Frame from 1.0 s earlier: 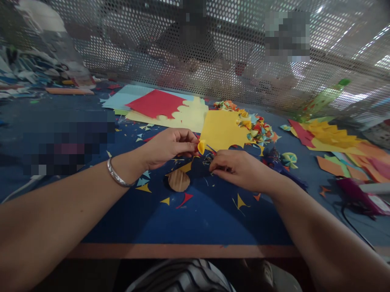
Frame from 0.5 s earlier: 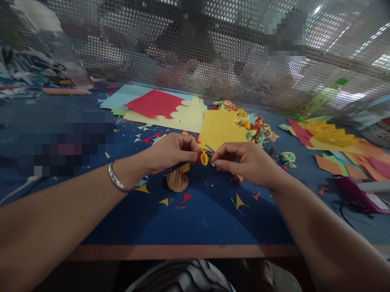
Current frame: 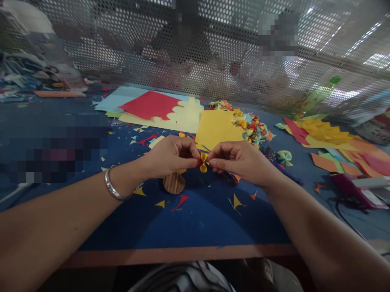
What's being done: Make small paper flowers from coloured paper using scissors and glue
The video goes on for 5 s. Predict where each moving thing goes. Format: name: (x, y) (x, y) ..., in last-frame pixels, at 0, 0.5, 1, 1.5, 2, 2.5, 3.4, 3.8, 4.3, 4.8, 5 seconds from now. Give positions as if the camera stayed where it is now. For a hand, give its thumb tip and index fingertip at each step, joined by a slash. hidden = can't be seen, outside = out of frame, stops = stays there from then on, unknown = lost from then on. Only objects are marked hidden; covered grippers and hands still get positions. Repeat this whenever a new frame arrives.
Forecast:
small yellow and red folded paper flower: (204, 162) (204, 163) (203, 162) (203, 160) (202, 161) (201, 160) (201, 159) (200, 158) (201, 155) (198, 148) (203, 154)
left hand: (200, 164)/(197, 160) (198, 164)/(198, 163) (200, 164)/(197, 162) (201, 163)/(195, 158) (200, 163)/(195, 160) (200, 163)/(196, 158) (200, 163)/(195, 159) (197, 161)/(194, 157) (194, 158)/(194, 156) (194, 150)/(190, 147) (197, 156)/(195, 154)

